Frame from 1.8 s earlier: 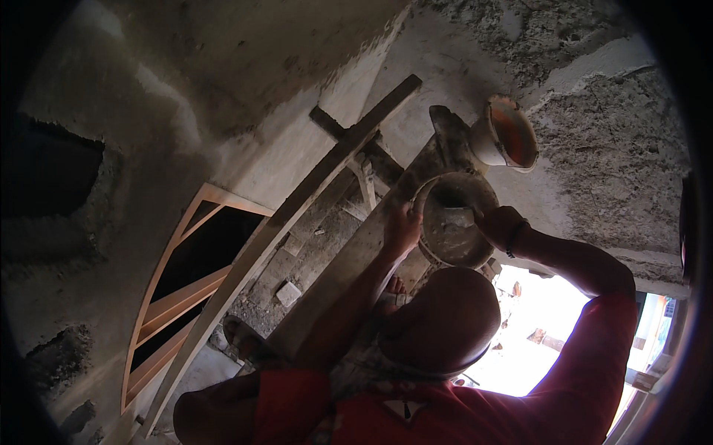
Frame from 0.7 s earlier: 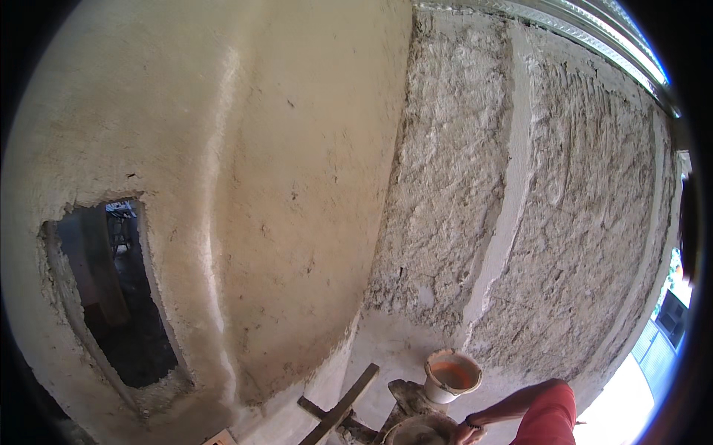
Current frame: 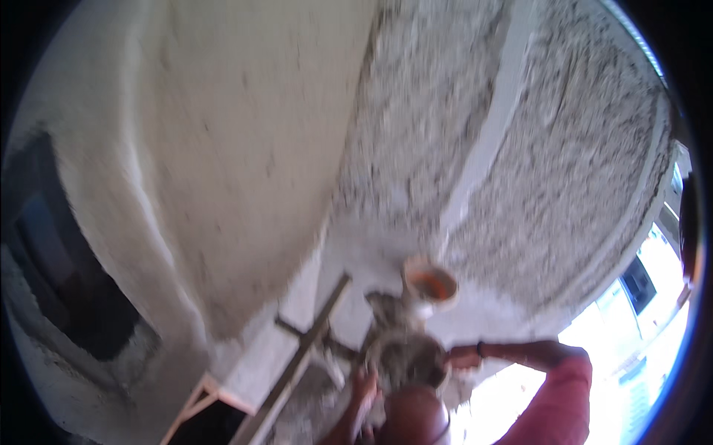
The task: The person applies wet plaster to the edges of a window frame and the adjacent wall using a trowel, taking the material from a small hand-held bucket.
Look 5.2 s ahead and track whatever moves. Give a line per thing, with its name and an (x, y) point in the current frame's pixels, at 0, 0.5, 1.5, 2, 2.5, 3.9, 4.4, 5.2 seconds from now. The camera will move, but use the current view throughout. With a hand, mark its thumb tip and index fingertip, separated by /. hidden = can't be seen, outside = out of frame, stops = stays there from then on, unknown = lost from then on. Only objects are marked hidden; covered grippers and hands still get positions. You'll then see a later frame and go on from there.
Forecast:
metal trowel with wooden handle: (429, 360) (413, 362) (415, 356) (420, 350) (433, 378) (432, 369) (392, 352) (418, 342)
right hand: (443, 366)/(445, 370) (436, 375)/(426, 366) (434, 365)/(434, 362) (436, 345)/(431, 340) (444, 378)/(445, 376) (450, 366)/(442, 364) (414, 353)/(412, 349) (440, 341)/(435, 337)

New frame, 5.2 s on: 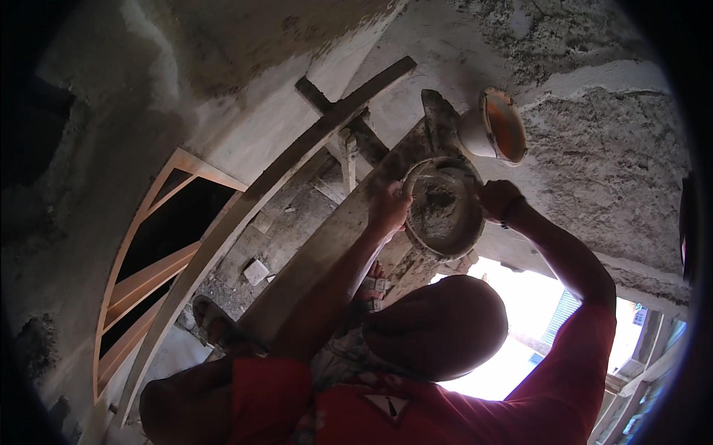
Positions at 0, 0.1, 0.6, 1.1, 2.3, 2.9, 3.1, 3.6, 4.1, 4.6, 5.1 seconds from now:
metal trowel with wooden handle: (462, 187) (454, 199) (454, 240) (452, 232) (482, 192) (447, 220) (466, 190) (464, 200) (453, 242) (444, 250) (446, 236)
right hand: (487, 203)/(483, 193) (480, 210)/(477, 202) (466, 253)/(467, 247) (461, 241)/(453, 241) (503, 209)/(492, 198) (473, 231)/(473, 226) (496, 207)/(487, 194) (479, 209)/(478, 205) (466, 254)/(461, 247) (448, 257)/(444, 253) (454, 252)/(447, 248)

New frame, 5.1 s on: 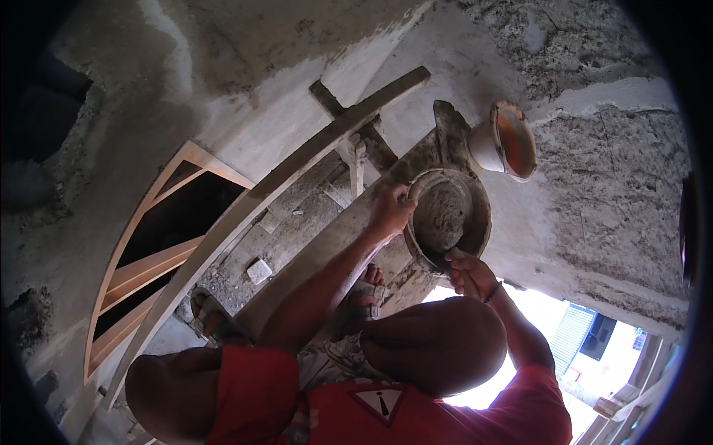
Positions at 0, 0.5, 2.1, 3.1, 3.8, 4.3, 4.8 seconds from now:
metal trowel with wooden handle: (449, 247) (464, 232) (466, 209) (457, 204) (442, 206) (474, 184) (467, 207)
left hand: (414, 201)/(412, 199) (422, 223)/(401, 208) (409, 212)/(406, 196) (434, 248)/(426, 212) (422, 235)/(406, 229) stops
right hand: (455, 264)/(449, 259) (479, 251)/(474, 240) (489, 221)/(482, 210) (470, 223)/(467, 210) (459, 224)/(460, 224) (491, 206)/(488, 193) (485, 220)/(484, 213)

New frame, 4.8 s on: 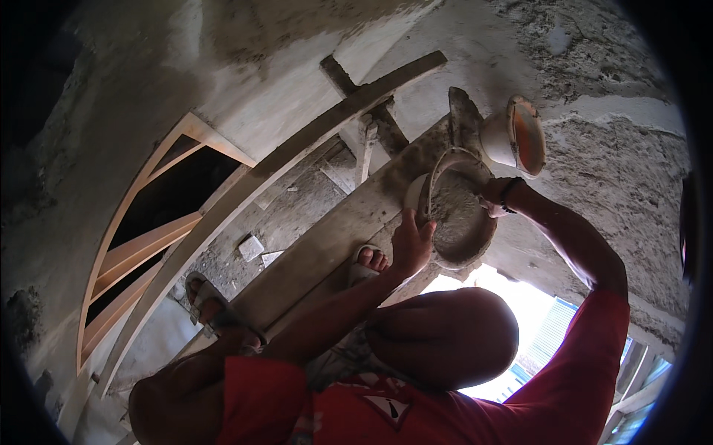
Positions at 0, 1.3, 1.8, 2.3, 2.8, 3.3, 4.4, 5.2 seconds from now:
metal trowel with wooden handle: (474, 197) (452, 231) (480, 232) (466, 231) (485, 196) (470, 205) (462, 254) (479, 229)
right hand: (491, 211)/(490, 204) (453, 239)/(444, 234) (489, 250)/(482, 236) (477, 250)/(470, 235) (511, 231)/(507, 212) (491, 223)/(484, 213) (474, 267)/(468, 256) (486, 251)/(479, 232)

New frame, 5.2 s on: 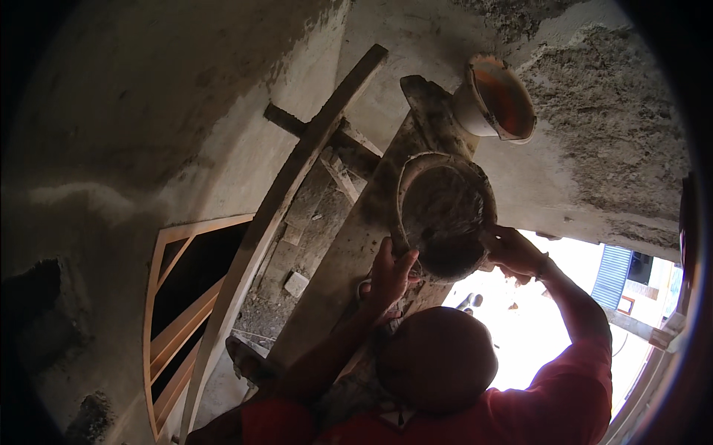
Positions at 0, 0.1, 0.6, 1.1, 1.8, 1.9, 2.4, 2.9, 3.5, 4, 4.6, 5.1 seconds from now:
metal trowel with wooden handle: (477, 230) (484, 222) (462, 228) (458, 260) (444, 249) (451, 248) (468, 229) (466, 255) (456, 236) (459, 235) (460, 187) (467, 240)
left hand: (416, 250)/(406, 248) (414, 249)/(404, 247) (418, 245)/(405, 238) (420, 246)/(404, 231) (417, 239)/(402, 227) (416, 239)/(402, 225) (412, 238)/(398, 226) (423, 239)/(409, 227) (416, 239)/(401, 226) (419, 239)/(407, 224) (420, 239)/(407, 225) (421, 238)/(402, 222)
right hand: (491, 252)/(478, 234) (503, 243)/(491, 224) (486, 247)/(486, 241) (473, 271)/(465, 255) (459, 264)/(449, 250) (470, 261)/(461, 247) (488, 249)/(478, 234) (486, 261)/(489, 260) (483, 243)/(480, 239) (488, 252)/(485, 244) (480, 191)/(475, 185) (481, 249)/(484, 244)

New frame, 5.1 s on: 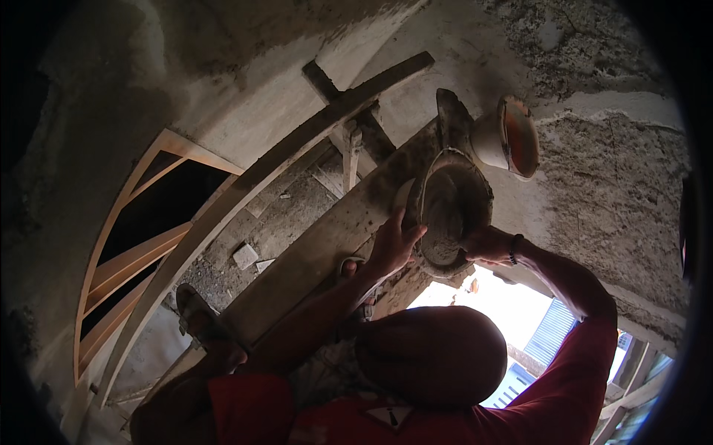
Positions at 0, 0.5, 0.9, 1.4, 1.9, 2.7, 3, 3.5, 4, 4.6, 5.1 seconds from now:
metal trowel with wooden handle: (457, 247) (450, 246) (473, 226) (463, 233) (484, 200) (456, 226) (449, 238) (478, 182) (465, 203) (453, 207) (443, 247)
right hand: (468, 258)/(471, 255) (462, 247)/(458, 249) (486, 245)/(483, 234) (486, 255)/(475, 241) (498, 236)/(495, 219) (481, 245)/(477, 232) (483, 253)/(478, 247) (499, 219)/(497, 205) (504, 233)/(499, 220) (463, 223)/(462, 218) (448, 255)/(449, 257)

